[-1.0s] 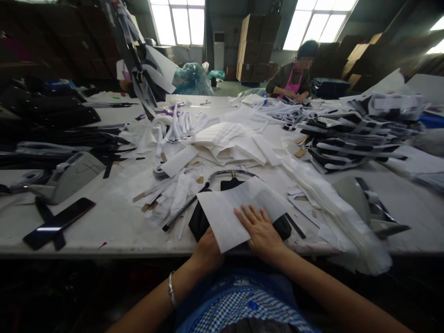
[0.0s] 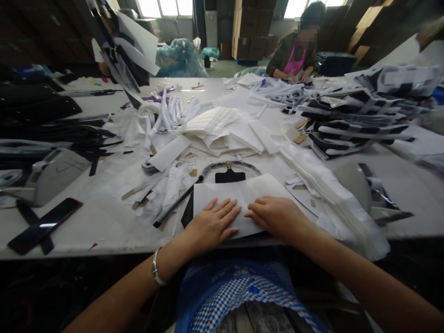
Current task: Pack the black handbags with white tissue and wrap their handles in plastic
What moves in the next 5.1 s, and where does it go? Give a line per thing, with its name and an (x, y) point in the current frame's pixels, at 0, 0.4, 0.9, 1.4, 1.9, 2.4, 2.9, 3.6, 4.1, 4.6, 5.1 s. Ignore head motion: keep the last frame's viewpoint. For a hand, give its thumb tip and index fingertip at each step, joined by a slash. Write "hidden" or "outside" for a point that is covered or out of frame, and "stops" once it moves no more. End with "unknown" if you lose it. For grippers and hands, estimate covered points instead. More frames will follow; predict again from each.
white tissue sheet: (239, 203) (236, 203) (234, 207) (232, 206) (233, 206) (231, 206) (231, 207) (231, 207) (231, 208) (233, 207) (233, 204)
left hand: (236, 229)/(240, 209) (225, 220)/(236, 210) (215, 229)/(231, 218) (210, 224)/(227, 215) (212, 226)/(229, 219) (213, 227)/(228, 220) (213, 227)/(228, 220) (214, 227)/(228, 220) (213, 227)/(228, 220) (215, 228)/(232, 216) (215, 223)/(232, 213)
right hand: (247, 213)/(251, 214) (238, 221)/(231, 204) (242, 224)/(234, 212) (233, 219)/(227, 203) (238, 221)/(232, 210) (238, 222)/(230, 216) (238, 222)/(231, 214) (238, 221)/(230, 213) (239, 221)/(231, 214) (238, 220)/(230, 203) (239, 215)/(231, 197)

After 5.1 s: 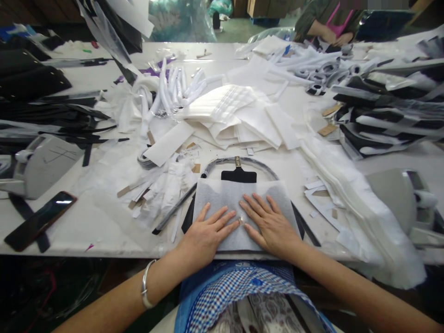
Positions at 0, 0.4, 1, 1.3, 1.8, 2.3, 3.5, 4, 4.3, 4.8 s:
white tissue sheet: (241, 213) (243, 215) (243, 218) (242, 220) (241, 209) (240, 199) (240, 202) (242, 212) (242, 221) (248, 241)
left hand: (219, 234)/(239, 223) (218, 235)/(241, 226) (219, 234)/(241, 228) (215, 237)/(235, 227) (215, 225)/(228, 217) (228, 198)/(224, 191) (233, 195)/(237, 195) (240, 237)/(242, 208) (238, 242)/(242, 209) (238, 245)/(242, 212)
right hand: (247, 225)/(239, 204) (254, 224)/(239, 208) (249, 232)/(240, 211) (250, 240)/(242, 217) (252, 235)/(247, 210) (258, 199)/(254, 193) (255, 196)/(246, 194) (250, 226)/(243, 203) (250, 225)/(243, 204) (238, 172)/(239, 162)

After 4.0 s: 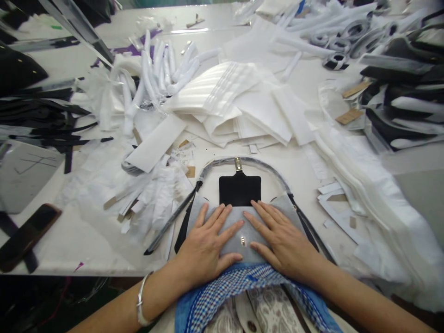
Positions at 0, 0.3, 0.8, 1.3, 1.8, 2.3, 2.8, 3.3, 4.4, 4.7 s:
black handbag: (242, 228) (242, 228) (245, 218) (244, 227) (243, 222) (240, 219) (240, 214) (240, 208) (234, 204) (234, 204)
white tissue sheet: (243, 232) (243, 245) (250, 274) stops
folded white foam pad: hidden hidden hidden hidden hidden hidden hidden hidden (341, 138) (304, 119)
left hand: (241, 260)/(243, 223) (239, 264)/(243, 224) (239, 268)/(243, 228) (238, 267)/(242, 231) (240, 270)/(237, 234) (238, 279)/(249, 270) (244, 294)/(254, 271) (240, 294)/(250, 271) (232, 275)/(252, 266) (236, 272)/(250, 264)
right hand: (253, 243)/(245, 215) (253, 242)/(245, 217) (238, 179)/(239, 165) (252, 245)/(236, 239) (249, 245)/(238, 237) (250, 246)/(237, 239) (247, 252)/(238, 238) (243, 245)/(242, 249) (272, 254)/(263, 238) (294, 131)/(298, 119)

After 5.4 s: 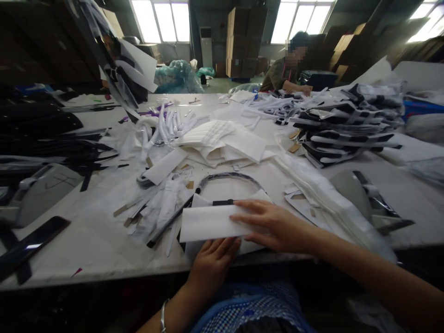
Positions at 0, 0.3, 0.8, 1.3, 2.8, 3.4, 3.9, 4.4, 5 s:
folded white foam pad: (222, 222) (228, 230) (232, 231) (235, 233) hidden hidden hidden (237, 227) (237, 227)
white foam tube: hidden hidden hidden hidden hidden (154, 152) (159, 139) (218, 169) (218, 169)
left hand: (230, 253)/(240, 242) (231, 256)/(240, 243) (242, 270)/(246, 252) (231, 249)/(241, 233) unknown
right hand: (249, 233)/(232, 217) (250, 241)/(235, 229) (251, 243)/(234, 232) (262, 254)/(251, 250) (135, 167)/(134, 161) (139, 165)/(137, 160) (164, 137)/(163, 132) (250, 162)/(253, 154) (217, 170)/(219, 165)

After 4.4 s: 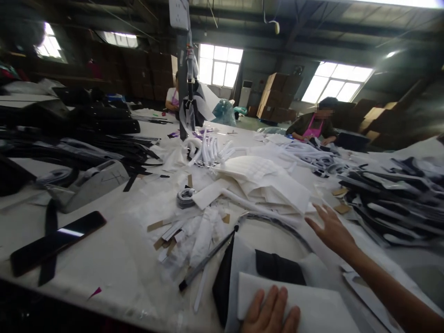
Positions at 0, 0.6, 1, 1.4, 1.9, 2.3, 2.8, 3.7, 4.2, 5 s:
black handbag: (277, 285) (277, 285) (277, 285) (276, 285) (284, 293) (278, 290) (278, 288) (281, 289) stops
white tissue sheet: (246, 265) (246, 265) (246, 265) (241, 256) (244, 261) (242, 259) (243, 258) (245, 259) stops
folded white foam pad: (291, 303) (291, 303) (291, 303) (289, 301) (300, 310) (289, 304) (289, 307) (291, 306) (288, 305) (286, 303)
white foam tube: (258, 209) (258, 210) (343, 238) outside outside outside outside outside outside outside
left hand: (294, 322)/(295, 309) outside/(300, 313) (279, 332)/(301, 312) (279, 331)/(298, 311) outside/(308, 315) outside/(302, 314) outside/(305, 321) outside/(321, 329) outside outside/(327, 330)
right hand: (303, 214)/(304, 205) (259, 211)/(259, 205) (370, 238)/(330, 236) outside outside outside outside outside outside outside

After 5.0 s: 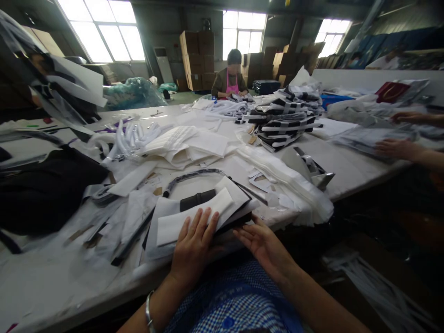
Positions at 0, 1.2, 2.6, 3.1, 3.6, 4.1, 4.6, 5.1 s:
long thin white wrapping strip: hidden (299, 175) (223, 247) (211, 180) (206, 171) (208, 179) (218, 202) (221, 207)
left hand: (219, 237)/(216, 214) (197, 228)/(204, 206) (205, 222)/(215, 207) (214, 227)/(222, 214) (215, 227)/(222, 214) (214, 226)/(222, 213) (211, 228)/(217, 214) (214, 229)/(221, 213)
right hand: (246, 227)/(245, 212) (296, 174)/(291, 175) (249, 225)/(247, 231) (206, 181)/(214, 180) (203, 180)/(207, 180) (209, 176)/(210, 176) (234, 217)/(218, 213) (235, 224)/(221, 216)

